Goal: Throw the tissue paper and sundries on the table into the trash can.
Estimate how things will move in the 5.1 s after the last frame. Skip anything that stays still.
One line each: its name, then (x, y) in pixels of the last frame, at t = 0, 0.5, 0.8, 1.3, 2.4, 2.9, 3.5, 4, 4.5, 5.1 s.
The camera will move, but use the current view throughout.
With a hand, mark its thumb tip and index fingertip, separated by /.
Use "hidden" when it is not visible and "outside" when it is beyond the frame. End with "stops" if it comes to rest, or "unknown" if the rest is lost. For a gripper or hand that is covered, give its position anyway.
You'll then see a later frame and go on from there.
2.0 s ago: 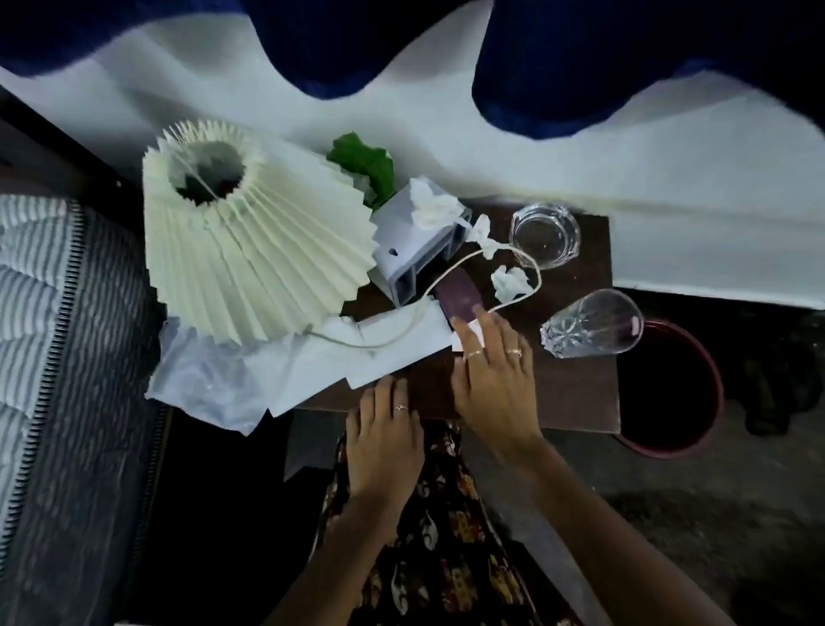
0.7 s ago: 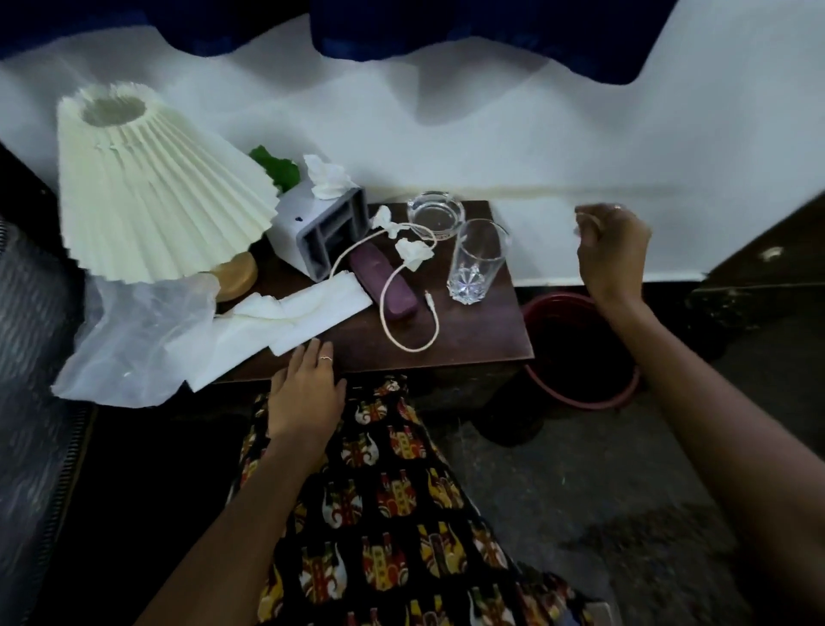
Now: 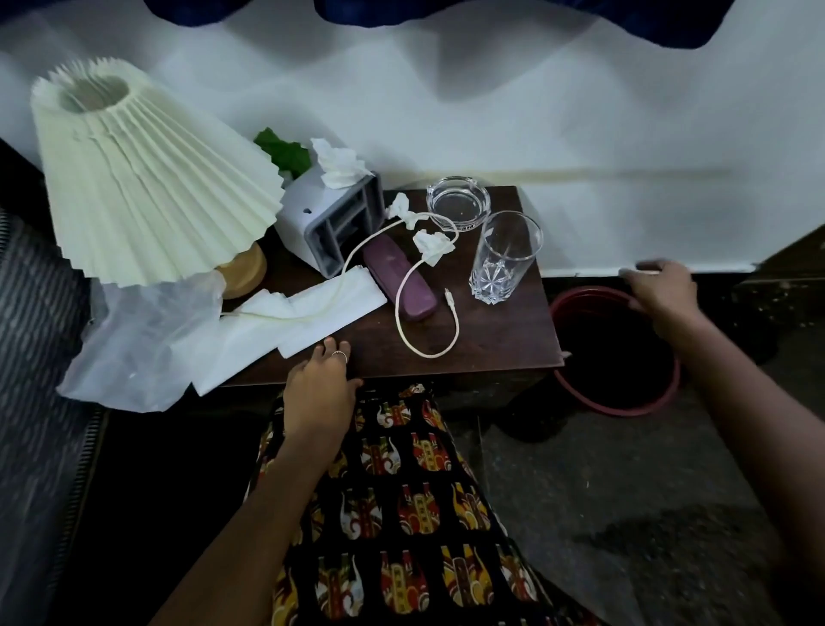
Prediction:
large crumpled white tissue: (339, 164) (339, 164) (332, 166) (367, 144) hidden hidden hidden hidden hidden hidden
twisted white tissue: (401, 210) (401, 210) (401, 210) (401, 210) (401, 210) (401, 210) (395, 208) (436, 112) (627, 262) hidden
right hand: (616, 268)/(629, 268) (395, 168)/(382, 154) (346, 190)/(318, 171) (368, 143)/(352, 132) (639, 234)/(634, 231) (432, 120)/(415, 123) (402, 212)/(400, 204) (434, 122)/(432, 110) (629, 262)/(619, 253) (642, 256)/(637, 252)

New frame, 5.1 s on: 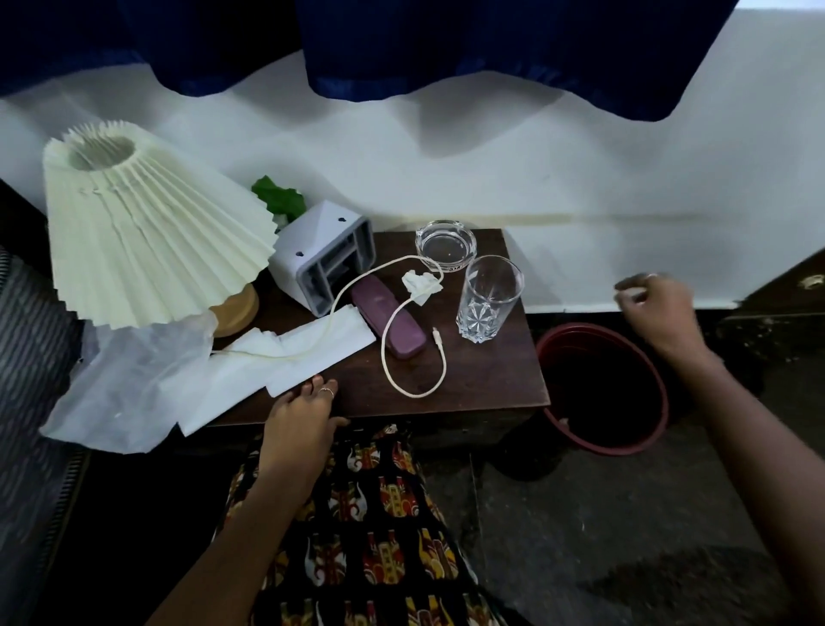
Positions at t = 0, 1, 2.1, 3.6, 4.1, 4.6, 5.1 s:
crumpled white tissue ball: (420, 285) (411, 288) (602, 262) hidden hidden hidden hidden
left hand: (349, 410)/(335, 368) (348, 405)/(334, 362) (347, 406)/(337, 364) (348, 399)/(336, 355) (354, 468)/(340, 412) (358, 474)/(342, 421) (349, 406)/(335, 365)
right hand: (621, 297)/(616, 292) (420, 272)/(413, 264) (606, 265)/(600, 264) (336, 186)/(327, 179) (282, 215)/(276, 213) (284, 216)/(285, 214) (367, 179)/(363, 176)

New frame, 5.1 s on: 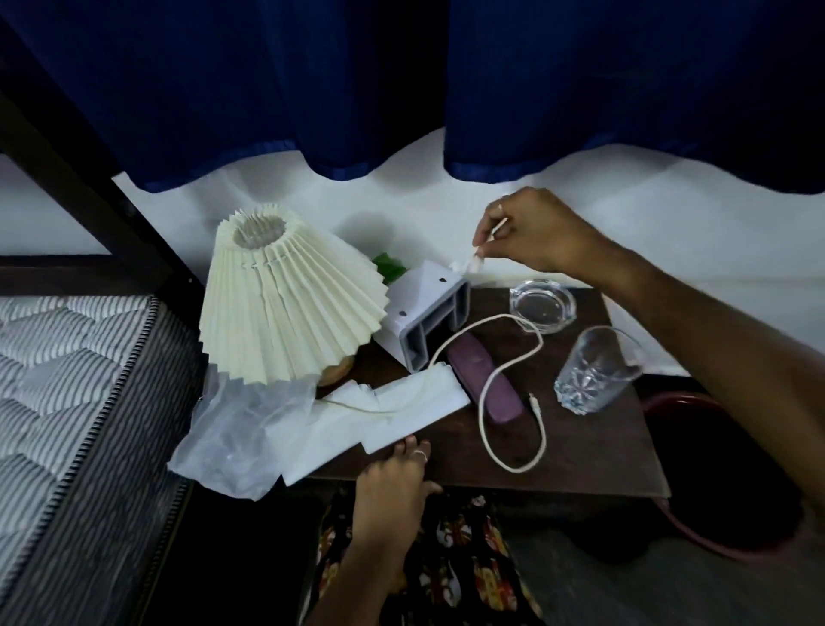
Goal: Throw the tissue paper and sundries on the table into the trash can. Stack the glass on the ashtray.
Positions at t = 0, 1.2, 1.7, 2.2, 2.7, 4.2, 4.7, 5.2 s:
green wrapper: (388, 267) (388, 267) (388, 267) (389, 266) (390, 266) (700, 487) (670, 496) (670, 496)
left hand: (443, 473)/(429, 427) (445, 475)/(426, 427) (447, 511)/(432, 457) unknown
right hand: (481, 250)/(477, 247) (617, 256)/(610, 249) (388, 258)/(377, 258) unknown

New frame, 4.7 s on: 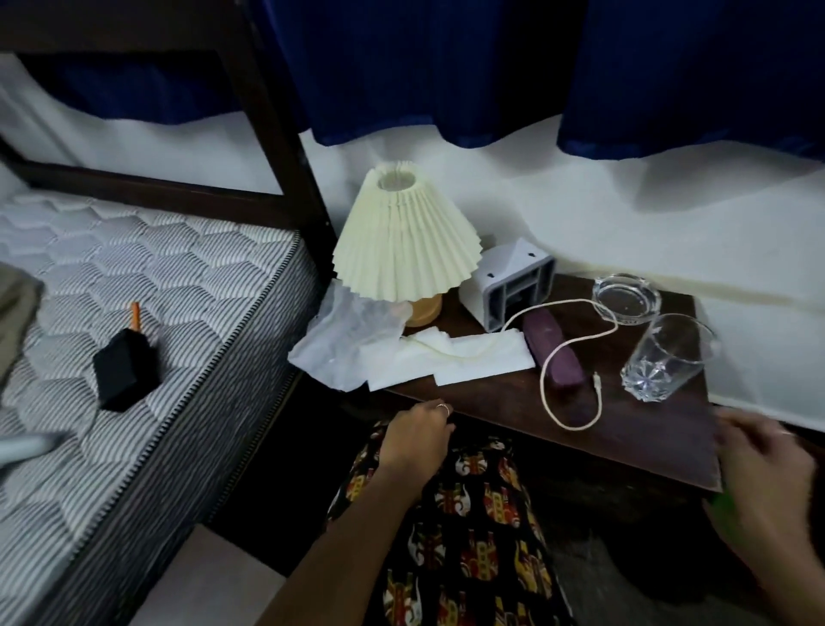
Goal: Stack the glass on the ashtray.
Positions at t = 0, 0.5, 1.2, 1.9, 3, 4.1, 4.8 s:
translucent plastic bag: (346, 338) (346, 338) (326, 323) (594, 336) (779, 514) (753, 538) (753, 538)
clear drinking glass: (668, 358) (668, 358) (668, 358) (668, 358) (668, 358) (658, 356) (645, 261)
left hand: (452, 418)/(452, 403) (345, 405)/(350, 402) (355, 413)/(354, 413) (450, 423)/(449, 383) (472, 416)/(464, 396) (472, 413)/(463, 402) (459, 441)/(454, 430)
right hand: (708, 420)/(698, 404) (419, 369)/(389, 348) (375, 353)/(349, 340) (699, 433)/(667, 383) outside (643, 364)/(657, 312) (624, 267)/(650, 224)

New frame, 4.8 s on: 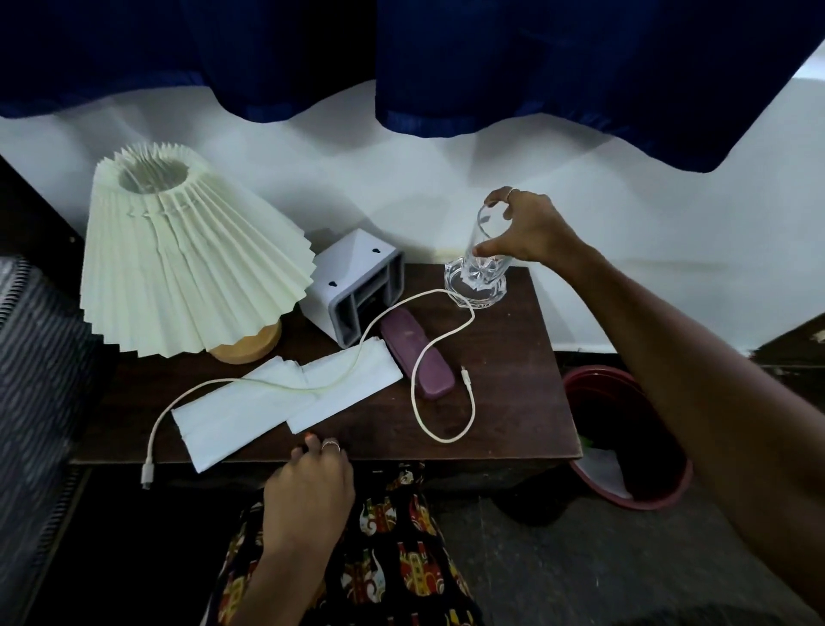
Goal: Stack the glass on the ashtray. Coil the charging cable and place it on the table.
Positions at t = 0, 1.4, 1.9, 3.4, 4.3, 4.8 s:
clear drinking glass: (490, 245) (479, 259) (485, 268) stops
white charging cable: (404, 301) (404, 301) (380, 319) (387, 464) (346, 446) (305, 343)
left hand: (335, 497)/(325, 488) (339, 463)/(330, 463) (238, 449)/(240, 429) unknown
right hand: (473, 255)/(488, 205) (450, 251)/(483, 205) (306, 383)/(291, 363) outside unknown

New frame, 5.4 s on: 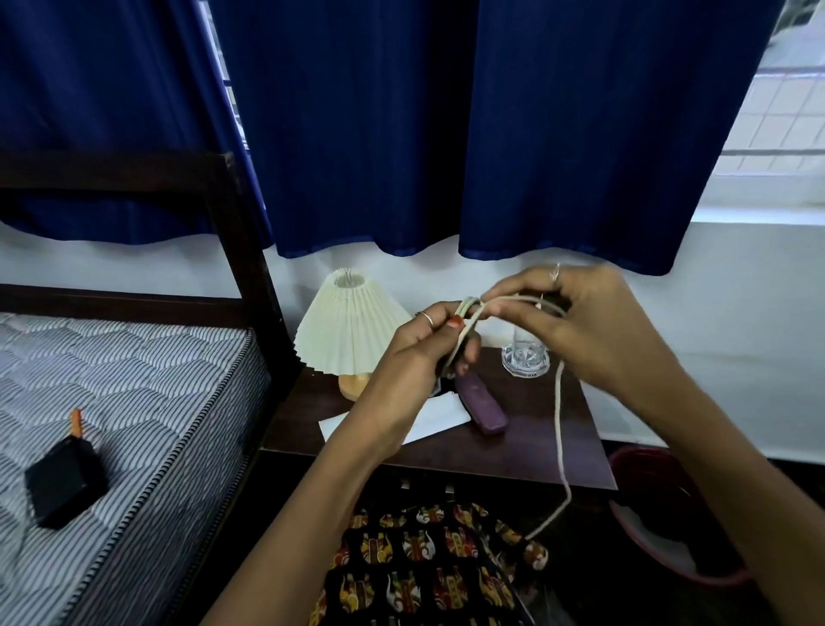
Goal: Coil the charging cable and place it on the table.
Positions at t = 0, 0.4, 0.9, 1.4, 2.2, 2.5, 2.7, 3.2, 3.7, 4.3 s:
white charging cable: (469, 323) (497, 318) (479, 244) (505, 245) (490, 258) (522, 262) (519, 294) (528, 302) (481, 297) (495, 322)
left hand: (460, 320)/(489, 317) (481, 284)/(517, 298) (471, 202)/(497, 191) (509, 242)/(524, 224) (495, 239)/(502, 208) (527, 262)/(556, 258) (531, 257)/(550, 290) (510, 260)/(555, 273) (483, 265)/(500, 251) (497, 309)/(512, 337)
right hand: (487, 302)/(479, 297) (516, 291)/(490, 290) (495, 380)/(484, 373) (533, 260)/(513, 259) (519, 308)/(509, 314) (522, 283)/(540, 263) (531, 278)/(536, 260) (553, 267)/(536, 272) (486, 375)/(483, 384) (502, 326)/(488, 336)

